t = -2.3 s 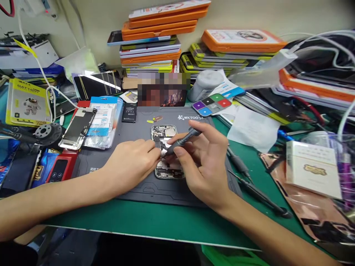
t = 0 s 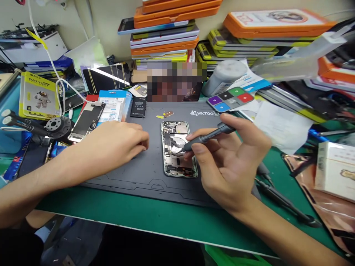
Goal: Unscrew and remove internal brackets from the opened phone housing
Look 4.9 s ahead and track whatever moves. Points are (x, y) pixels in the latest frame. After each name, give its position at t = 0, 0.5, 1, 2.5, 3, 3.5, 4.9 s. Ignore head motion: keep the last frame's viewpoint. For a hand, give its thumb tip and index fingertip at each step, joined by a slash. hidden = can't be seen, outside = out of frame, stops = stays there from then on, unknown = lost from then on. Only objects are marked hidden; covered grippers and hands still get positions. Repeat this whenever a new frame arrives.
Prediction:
dark gray precision screwdriver: (206, 137) (189, 140) (185, 140) (185, 152) (185, 152) (179, 156) (192, 151)
left hand: (142, 146)/(142, 149) (153, 153)/(154, 154) (153, 156)/(159, 155) (152, 158)/(157, 157) (152, 158)/(155, 158) (156, 153)/(153, 154) (167, 155)/(156, 159)
right hand: (194, 147)/(220, 119) (182, 152)/(195, 126) (179, 152)/(189, 126) (179, 162)/(191, 138) (175, 161)/(188, 140) (181, 167)/(181, 147) (182, 163)/(198, 139)

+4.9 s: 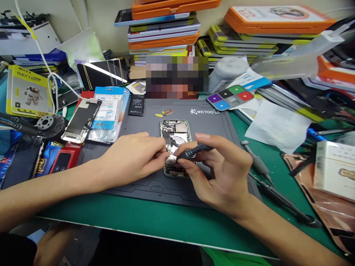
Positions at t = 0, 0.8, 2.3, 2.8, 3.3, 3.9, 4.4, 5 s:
dark gray precision screwdriver: (194, 151) (192, 153) (203, 149) (213, 149) (218, 156) (228, 157) (227, 157) (219, 142)
left hand: (166, 156)/(154, 160) (167, 160)/(162, 160) (169, 166)/(163, 163) (170, 166)/(161, 166) (170, 163)/(163, 164) (139, 133)/(138, 135) (142, 130)/(142, 132) (144, 126)/(144, 128)
right hand: (182, 164)/(202, 139) (190, 168)/(203, 139) (187, 159)/(214, 133) (189, 159)/(233, 133) (194, 161)/(245, 132) (202, 160)/(274, 135) (202, 159)/(264, 128) (192, 152)/(240, 122)

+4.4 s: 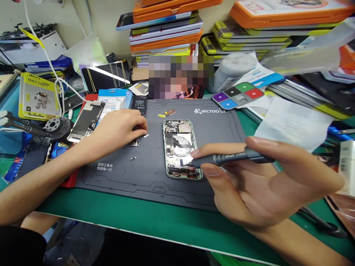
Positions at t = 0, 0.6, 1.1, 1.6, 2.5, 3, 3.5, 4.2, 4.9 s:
dark gray precision screwdriver: (229, 157) (221, 143) (188, 142) (181, 144) (193, 142) (189, 143) stops
left hand: (145, 131)/(144, 133) (146, 127)/(147, 129) (158, 141)/(157, 141) (162, 144)/(161, 145) (164, 157)/(161, 154) (159, 144)/(159, 145) (160, 148)/(159, 147) (160, 151)/(160, 150) (165, 157)/(163, 152)
right hand: (204, 160)/(263, 128) (194, 153)/(240, 121) (177, 155)/(194, 125) (174, 155)/(177, 132) (185, 154)/(213, 126) (183, 154)/(197, 128) (183, 155)/(197, 129) (181, 156)/(193, 129) (181, 157)/(202, 130)

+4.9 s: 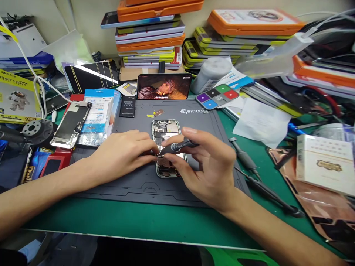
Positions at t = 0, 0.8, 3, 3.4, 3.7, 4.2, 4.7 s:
dark gray precision screwdriver: (177, 146) (194, 140) (260, 156) stops
dark gray precision screwdriver: (271, 194) (271, 194) hidden (270, 163) (233, 148) (214, 132) (185, 155)
left hand: (155, 158)/(153, 153) (156, 150)/(151, 152) (154, 154)/(149, 154) (155, 157)/(149, 155) (154, 157)/(149, 155) (155, 159)/(151, 157) (158, 162)/(158, 160)
right hand: (169, 157)/(187, 132) (183, 152)/(199, 119) unknown

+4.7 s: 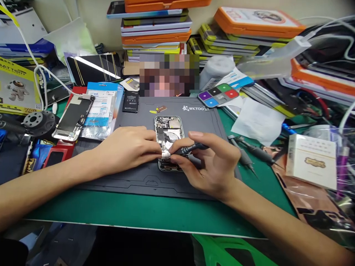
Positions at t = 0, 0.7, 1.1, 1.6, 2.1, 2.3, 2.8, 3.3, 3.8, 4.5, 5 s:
dark gray precision screwdriver: (187, 149) (177, 154) (178, 156) (181, 153) (206, 143) (203, 149) (188, 146) (187, 155) (186, 152) stops
left hand: (160, 156)/(160, 154) (162, 154)/(157, 155) (164, 155)/(160, 154) (163, 155)/(159, 154) (162, 156)/(160, 156) (163, 158)/(164, 158) (156, 147)/(155, 148) (158, 154)/(159, 154) stops
right hand: (174, 156)/(192, 136) (182, 164)/(170, 149) (182, 163)/(176, 145) (183, 163)/(187, 139) (188, 152)/(219, 122) (182, 158)/(216, 132) (180, 149)/(176, 142) (171, 155)/(168, 157) (168, 152)/(167, 157) stops

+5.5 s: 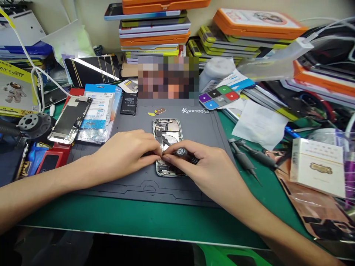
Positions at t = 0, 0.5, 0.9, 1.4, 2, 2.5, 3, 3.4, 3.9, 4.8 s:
dark gray precision screwdriver: (186, 154) (189, 159) (183, 151) (138, 128) (192, 135) (210, 126) (207, 118) (211, 121) (186, 145) (172, 158)
small dark metal bracket: hidden (162, 160) (155, 151) (146, 140) (136, 127) stops
left hand: (157, 158)/(156, 158) (158, 159)/(160, 159) (141, 110)/(140, 115) (127, 118)/(127, 119) (128, 125)/(129, 127) (126, 121)/(130, 124) (150, 141)/(147, 140) (159, 160)/(154, 160) (160, 174)/(151, 157) (160, 174)/(153, 158)
right hand: (168, 155)/(165, 157) (168, 161)/(165, 158) (174, 148)/(166, 145) (147, 127)/(142, 128) (182, 132)/(174, 126) (194, 123)/(188, 111) (200, 120)/(205, 90) (208, 119)/(226, 83) (177, 154)/(191, 124) (171, 163)/(177, 147)

